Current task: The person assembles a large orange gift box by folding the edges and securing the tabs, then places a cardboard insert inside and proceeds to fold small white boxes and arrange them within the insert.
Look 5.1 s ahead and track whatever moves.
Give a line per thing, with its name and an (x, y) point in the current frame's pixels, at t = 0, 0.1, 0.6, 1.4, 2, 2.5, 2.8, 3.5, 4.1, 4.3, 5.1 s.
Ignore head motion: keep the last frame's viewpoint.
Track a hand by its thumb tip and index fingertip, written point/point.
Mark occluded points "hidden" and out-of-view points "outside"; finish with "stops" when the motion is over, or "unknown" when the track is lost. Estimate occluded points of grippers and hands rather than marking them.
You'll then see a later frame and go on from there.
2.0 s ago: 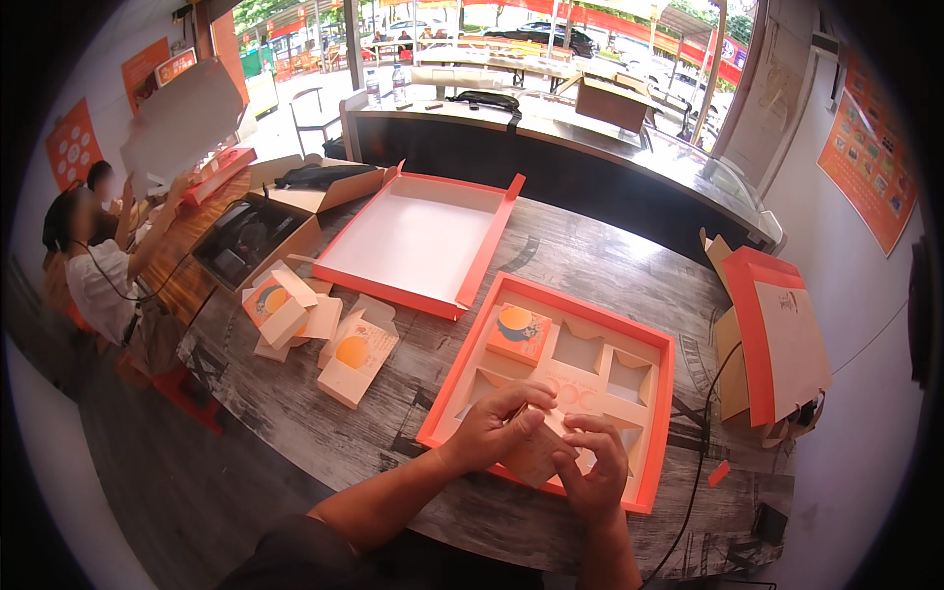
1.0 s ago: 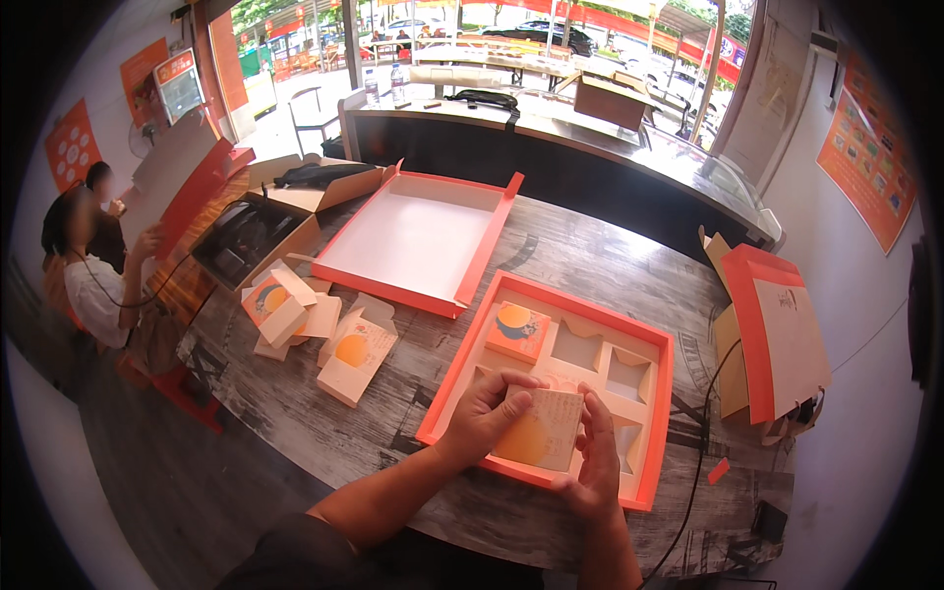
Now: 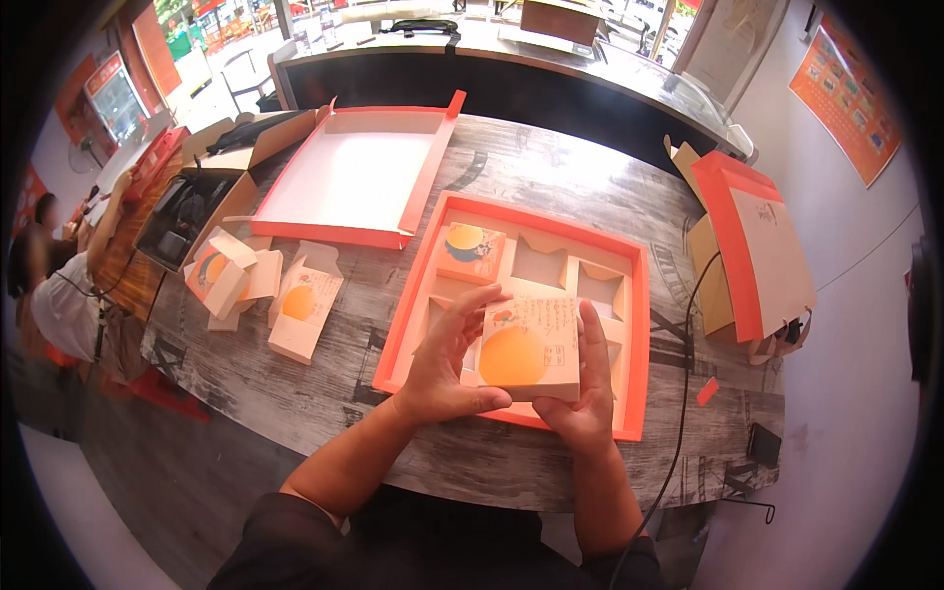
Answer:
small cream and orange printed box: (528, 348) (526, 348) (514, 348) (565, 351) (531, 382) (521, 356) (535, 354) (540, 245) (536, 253) stops
left hand: (508, 411)/(494, 284) (506, 403)/(495, 286) (440, 296)/(496, 307) (509, 389)/(515, 315) (508, 416)/(547, 349) (509, 390)/(504, 363) (510, 383)/(519, 356) (521, 271)/(534, 235) (516, 272)/(543, 238) (516, 271)/(548, 237) (528, 286)/(556, 230)
right hand: (534, 392)/(582, 301) (527, 400)/(576, 302) (537, 379)/(563, 314) (600, 337)/(608, 311) (549, 359)/(551, 330) (546, 360)/(571, 304) (547, 353)/(575, 304) (481, 398)/(491, 350) (469, 424)/(472, 362) (471, 428)/(470, 363) (469, 436)/(460, 375)

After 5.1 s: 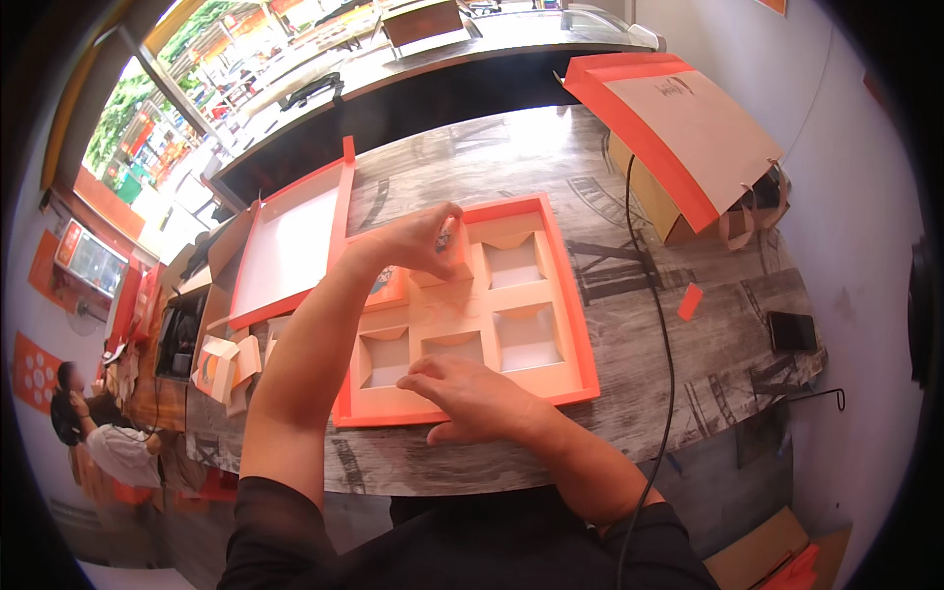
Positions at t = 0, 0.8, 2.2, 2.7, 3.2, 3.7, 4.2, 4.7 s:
small cream and orange printed box: (448, 249) (439, 257) (428, 244) stops
small cream and orange printed box: (274, 345) (274, 345) (286, 362) (274, 336) (401, 282) (431, 329) (443, 339) (406, 364)
left hand: (450, 280)/(460, 217) (460, 313)/(451, 252) (313, 385)/(271, 365) (245, 390)/(265, 356) (331, 334)/(391, 302) (424, 402)/(413, 319) (421, 376)/(399, 323) (425, 385)/(386, 341)
right hand: (436, 434)/(405, 383) (434, 433)/(407, 384) (429, 395)/(429, 392) (429, 381)/(424, 377) (452, 349)/(483, 269) (439, 404)/(464, 297) (500, 332)/(468, 310) (482, 347)/(449, 344)

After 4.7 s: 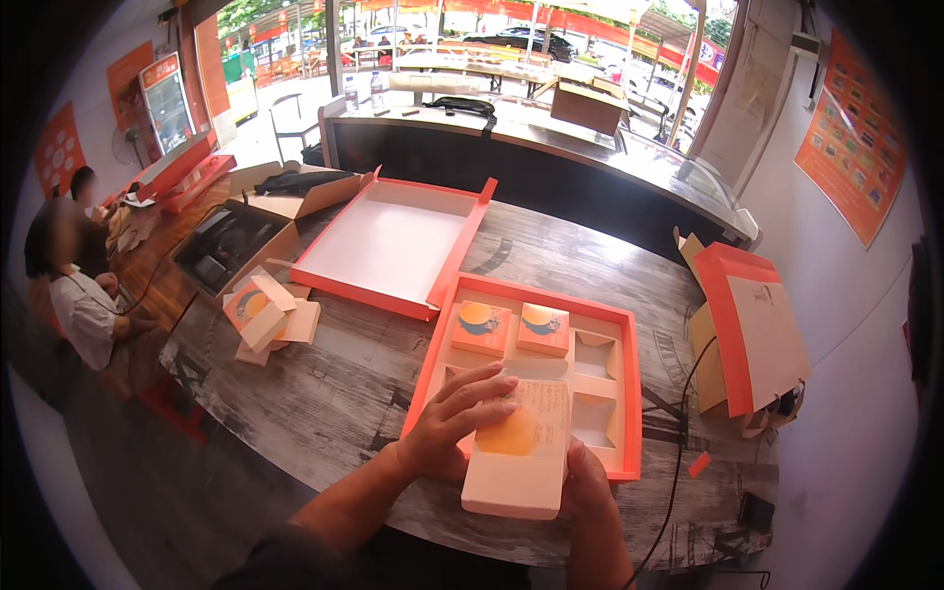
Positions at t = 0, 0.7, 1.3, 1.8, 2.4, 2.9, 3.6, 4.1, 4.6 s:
small cream and orange printed box: (522, 432) (519, 434) (513, 453) (511, 460) (512, 462) (510, 463) (492, 465) (490, 474) (496, 484)
left hand: (509, 452)/(515, 406) (499, 450)/(502, 388) (495, 431)/(498, 414) (506, 441)/(507, 398) (515, 449)/(520, 404) (507, 441)/(520, 406) (490, 433)/(503, 423) (492, 441)/(510, 437) (507, 460)/(523, 432)
right hand: (577, 443)/(529, 423) (538, 458)/(565, 412) (538, 456)/(553, 426) (541, 450)/(554, 430) (552, 446)/(560, 436) (549, 446)/(557, 439) (518, 459)/(535, 448) (518, 462)/(531, 452) (532, 453)/(540, 448)

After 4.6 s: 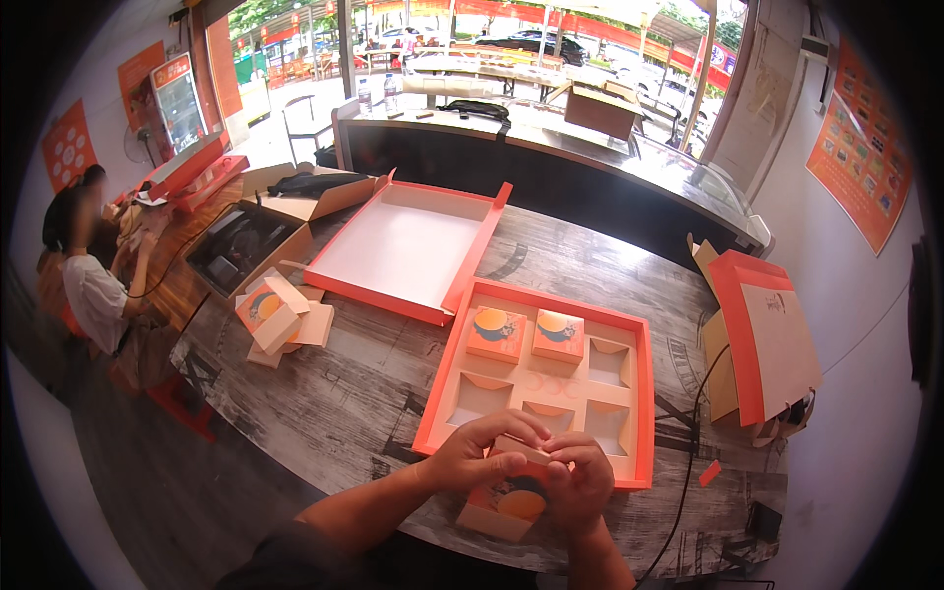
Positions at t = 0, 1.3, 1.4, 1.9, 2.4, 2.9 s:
small cream and orange printed box: (510, 491) (555, 484) (559, 481) (555, 429) (534, 450) (524, 451)
left hand: (521, 467)/(537, 439) (520, 493)/(559, 452) (524, 493)/(554, 443) (526, 463)/(525, 393) (514, 458)/(518, 427) (507, 438)/(505, 401)
right hand: (546, 461)/(554, 456) (602, 428)/(578, 442) (605, 429)/(575, 443) (569, 462)/(592, 425) (559, 466)/(568, 438) (540, 465)/(568, 439)

